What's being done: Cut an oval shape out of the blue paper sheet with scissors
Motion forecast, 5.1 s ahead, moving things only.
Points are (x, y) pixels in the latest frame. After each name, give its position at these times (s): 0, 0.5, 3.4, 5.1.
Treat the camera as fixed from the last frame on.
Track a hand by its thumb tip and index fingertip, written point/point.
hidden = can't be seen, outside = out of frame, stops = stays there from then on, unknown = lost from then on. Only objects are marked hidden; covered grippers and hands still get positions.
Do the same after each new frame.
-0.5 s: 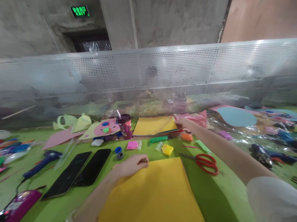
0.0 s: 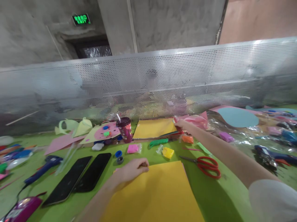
yellow paper sheet: (153, 194) (153, 194) (153, 194) (125, 183)
blue paper sheet: hidden hidden (183, 105) outside
left hand: (148, 169)/(147, 170) (148, 169)/(147, 170) (149, 171)/(148, 172) (142, 188)/(146, 182)

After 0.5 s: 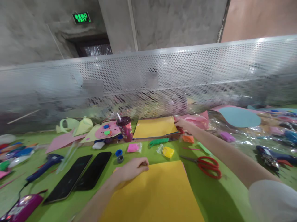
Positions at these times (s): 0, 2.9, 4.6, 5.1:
yellow paper sheet: (152, 194) (152, 194) (125, 181) (125, 188)
blue paper sheet: hidden (184, 104) outside outside
left hand: (148, 168)/(147, 170) (149, 171)/(148, 171) (142, 187)/(146, 181) (145, 202)/(147, 191)
right hand: (171, 123)/(172, 123) (195, 85)/(196, 86) (192, 199)/(200, 212) (178, 174)/(171, 170)

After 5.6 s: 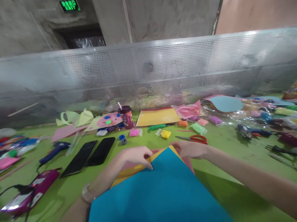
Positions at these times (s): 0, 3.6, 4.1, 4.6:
pink paper sheet: (187, 163) (187, 163) (187, 163) (180, 159)

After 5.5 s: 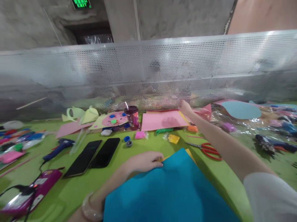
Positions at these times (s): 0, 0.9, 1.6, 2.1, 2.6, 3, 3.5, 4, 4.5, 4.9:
pink paper sheet: (163, 120) (191, 121) (191, 121) (191, 121) (191, 121) (191, 121) hidden hidden hidden hidden
yellow paper sheet: (189, 154) (147, 174) stops
blue paper sheet: (167, 194) (165, 182) (162, 156) (161, 147) (164, 141) (164, 143) (166, 145) stops
red-handled scissors: (207, 149) (206, 149) (220, 119) (200, 138) (194, 142) (196, 142) (196, 144) stops
left hand: (164, 165)/(160, 168) (159, 152)/(160, 153) (150, 134)/(151, 136) (143, 129)/(143, 133) (144, 130)/(144, 132) (145, 131)/(144, 133) stops
right hand: (175, 106)/(176, 104) (205, 149)/(207, 150) (216, 125)/(218, 121) (193, 134)/(193, 136) (189, 141)/(190, 142) (190, 139)/(191, 143) (190, 143)/(188, 143) stops

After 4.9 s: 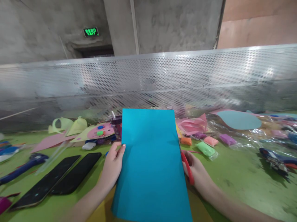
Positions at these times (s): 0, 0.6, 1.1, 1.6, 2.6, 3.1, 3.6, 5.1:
left hand: (126, 145)/(126, 148) (127, 145)/(127, 149) (127, 145)/(127, 149) (129, 146)/(130, 149) (130, 148)/(131, 147) (132, 149)/(132, 149) (131, 149)/(131, 148) (132, 147)/(131, 146)
right hand: (175, 158)/(175, 155) (174, 161)/(174, 153) (174, 160)/(175, 154) (174, 161)/(175, 154) (175, 158)/(175, 158) (177, 156)/(177, 160) (176, 159)/(179, 162) (179, 160)/(181, 159)

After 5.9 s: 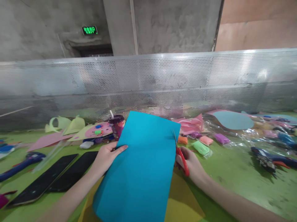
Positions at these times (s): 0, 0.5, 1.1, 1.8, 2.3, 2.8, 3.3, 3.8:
blue paper sheet: (142, 165) (138, 166) (133, 169) (129, 170) (129, 170) (128, 172) (126, 173) (125, 174)
left hand: (128, 144)/(128, 144) (125, 144)/(126, 144) (123, 145)/(125, 145) (120, 146)/(122, 145) (122, 147)/(122, 147) unknown
right hand: (173, 153)/(176, 156) (172, 153)/(176, 157) (171, 155)/(175, 158) (170, 158)/(174, 159) stops

